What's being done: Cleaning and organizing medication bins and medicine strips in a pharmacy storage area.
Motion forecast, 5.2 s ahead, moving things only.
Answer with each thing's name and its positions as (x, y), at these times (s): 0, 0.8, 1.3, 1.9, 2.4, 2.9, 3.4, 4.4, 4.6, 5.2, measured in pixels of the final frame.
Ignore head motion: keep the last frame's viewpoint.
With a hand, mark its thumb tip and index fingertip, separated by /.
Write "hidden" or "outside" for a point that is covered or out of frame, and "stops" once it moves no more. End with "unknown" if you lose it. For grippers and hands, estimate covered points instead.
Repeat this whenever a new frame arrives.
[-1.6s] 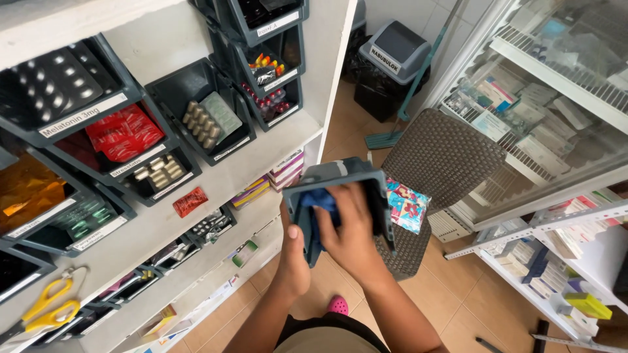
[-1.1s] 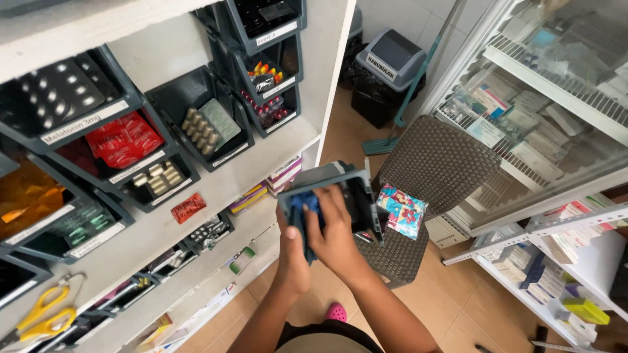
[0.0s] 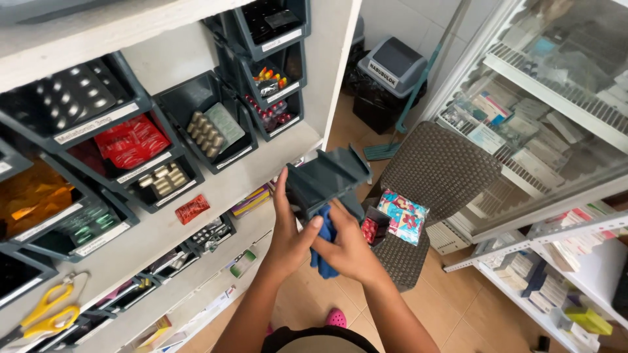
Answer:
empty grey plastic bin: (326, 188) (326, 194) (337, 200) (334, 197) (323, 193) (337, 201) (327, 192) (334, 205) (332, 205) (329, 197)
blue cleaning cloth: (324, 245) (325, 246) (326, 253) (325, 238) (318, 245) (335, 253) (316, 231) (316, 197) (305, 200) (306, 207)
left hand: (323, 219)/(287, 171) (298, 199)/(302, 168) (308, 198)/(315, 172) (312, 218)/(308, 181) (297, 223)/(293, 184) (330, 252)/(314, 197) (303, 236)/(295, 209) (312, 240)/(299, 195) (305, 238)/(298, 199) (303, 224)/(294, 187)
right hand: (303, 233)/(303, 216) (319, 229)/(315, 209) (315, 240)/(322, 230) (316, 211)/(321, 203) (310, 215)/(321, 215) (328, 203)/(331, 185) (310, 222)/(316, 195) (312, 211)/(324, 189) (311, 216)/(308, 191) (311, 227)/(310, 202)

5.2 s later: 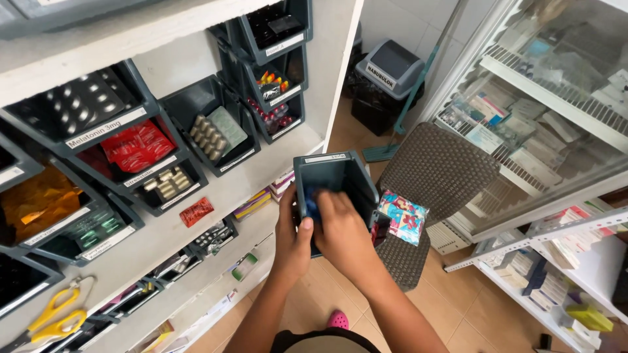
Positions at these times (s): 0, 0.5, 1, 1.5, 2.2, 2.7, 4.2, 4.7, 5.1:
empty grey plastic bin: (334, 194) (316, 202) (305, 197) (309, 200) (315, 203) (307, 192) (315, 195) (314, 192) (307, 191)
blue cleaning cloth: (312, 204) (370, 222) (336, 249) (374, 208) (373, 204) (337, 221) (345, 227) (359, 228) (347, 214)
left hand: (309, 220)/(299, 185) (275, 208)/(277, 199) (315, 237)/(326, 232) (284, 209)/(302, 220) (284, 217)/(289, 240) (299, 221)/(308, 223) (285, 198)/(303, 185) (342, 216)/(343, 219) (311, 236)/(327, 198)
right hand: (317, 223)/(316, 199) (341, 234)/(368, 191) (318, 262)/(337, 238) (383, 212)/(393, 187) (377, 204)/(381, 176) (330, 229)/(332, 199) (332, 249)/(334, 213) (348, 229)/(384, 202) (341, 217)/(350, 195)

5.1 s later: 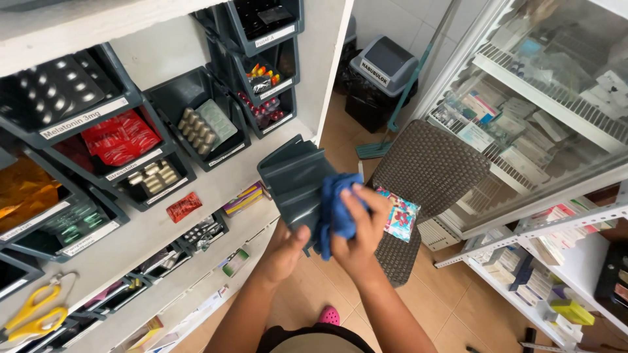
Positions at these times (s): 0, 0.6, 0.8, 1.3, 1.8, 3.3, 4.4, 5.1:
empty grey plastic bin: (299, 186) (304, 196) (317, 190) (303, 183) (310, 190) (305, 192) (302, 196) (276, 164)
blue cleaning cloth: (339, 210) (363, 217) (326, 241) (320, 238) (320, 231) (321, 227) (359, 208) (343, 253)
left hand: (303, 231)/(319, 194) (301, 246)/(308, 190) (312, 227)/(322, 194) (298, 206)/(300, 178) (283, 192)/(290, 173) (283, 203)/(303, 192) (300, 211)/(314, 196) (336, 196)/(317, 138)
right hand: (334, 213)/(343, 191) (362, 220)/(384, 196) (329, 246)/(340, 229) (317, 245)/(324, 233) (314, 249)/(318, 226) (313, 220)/(318, 201) (363, 217)/(359, 192) (322, 213)/(323, 194)

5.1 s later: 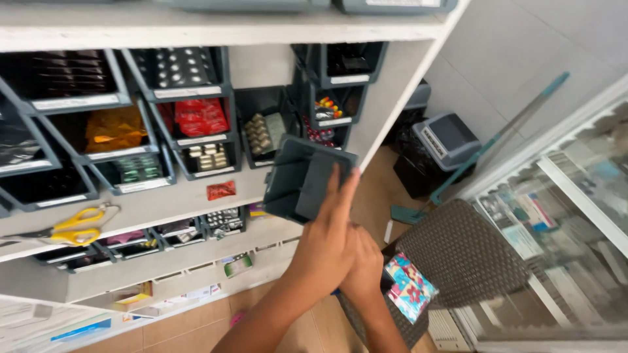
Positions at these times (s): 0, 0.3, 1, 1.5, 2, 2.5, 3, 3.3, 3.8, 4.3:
empty grey plastic bin: (309, 182) (315, 141) (275, 107) (274, 98) (273, 100) (272, 103) stops
blue cleaning cloth: (337, 290) (331, 203) (299, 162) (303, 144) (303, 144) (299, 144) (299, 142) (300, 136) stops
left hand: (350, 232)/(353, 174) (317, 228)/(329, 202) (251, 147)/(238, 130) (252, 129)/(243, 112) (249, 131)/(243, 116) (248, 134)/(240, 121) stops
right hand: (333, 244)/(340, 227) (328, 195)/(335, 184) (300, 133)/(306, 127) (303, 121)/(320, 93) (301, 126)/(319, 98) (298, 119)/(310, 100) (300, 118)/(312, 95) (299, 118)/(314, 85) stops

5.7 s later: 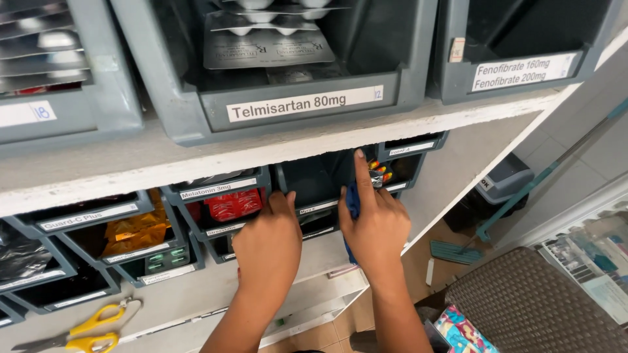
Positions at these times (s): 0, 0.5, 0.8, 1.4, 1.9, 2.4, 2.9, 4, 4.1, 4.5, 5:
empty grey plastic bin: (314, 180) (318, 179) (317, 178) (320, 182) (319, 182) (319, 181) (325, 175) (323, 172) (321, 172) (328, 187) (353, 210)
blue cleaning cloth: (351, 211) (354, 211) (356, 211) (355, 213) (354, 215) (353, 234) (322, 245) (326, 239) (321, 235) (320, 260) (351, 307)
grey plastic bin with pill blister packs: (318, 226) (318, 226) (318, 226) (318, 226) (318, 226) (318, 226) (318, 226) (290, 217) (288, 217) (287, 223) (297, 242)
left hand: (287, 195)/(275, 210) (293, 190)/(279, 203) (295, 206)/(281, 211) (295, 206)/(284, 210) (294, 206)/(284, 214) (291, 203)/(278, 220) (280, 238)/(265, 224) (295, 229)/(275, 218) (295, 229)/(275, 217) (293, 227)/(278, 223) (302, 260)/(293, 255)
right hand: (350, 190)/(364, 150) (351, 186)/(364, 149) (347, 187)/(362, 155) (349, 190)/(365, 154) (352, 193)/(363, 157) (339, 214)/(353, 184) (326, 220)/(310, 194) (330, 208)/(314, 180) (326, 211)/(309, 186) (324, 235)/(313, 212) (354, 289)/(354, 272)

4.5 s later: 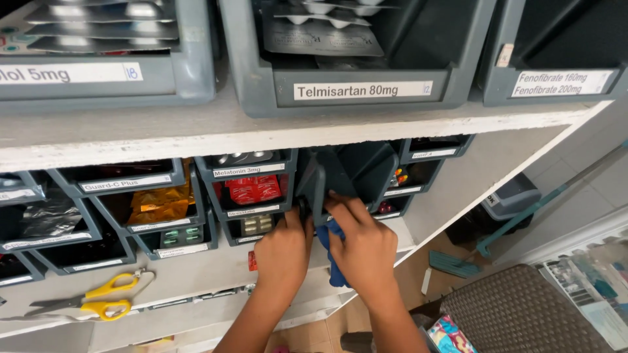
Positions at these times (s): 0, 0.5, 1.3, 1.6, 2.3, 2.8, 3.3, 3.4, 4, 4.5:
empty grey plastic bin: (348, 181) (369, 207) (367, 214) (359, 213) (361, 213) (360, 215) (355, 208) (352, 205) (345, 200) (339, 199)
blue cleaning cloth: (334, 251) (359, 300) (350, 310) (349, 312) (354, 312) (389, 308) (377, 289) (373, 287) (390, 271) (382, 247)
grey plastic bin with pill blister packs: (308, 211) (319, 230) (306, 241) (303, 243) (306, 241) (325, 265) (333, 266) (331, 262) (331, 242) (337, 237)
left hand: (306, 218)/(292, 213) (313, 251)/(305, 245) (323, 292)/(314, 285) (322, 292)/(314, 284) (321, 291)/(313, 280) (317, 274)/(308, 266) (325, 277)/(307, 232) (316, 270)/(303, 226) (308, 252)/(293, 217) (315, 243)/(302, 203)
right hand: (339, 228)/(331, 204) (363, 284)/(365, 267) (358, 292)/(352, 269) (354, 291)/(345, 266) (356, 299)/(347, 256) (381, 275)/(406, 241) (378, 264)/(393, 228) (375, 262)/(383, 235) (389, 246)/(401, 202) (380, 214)/(389, 176)

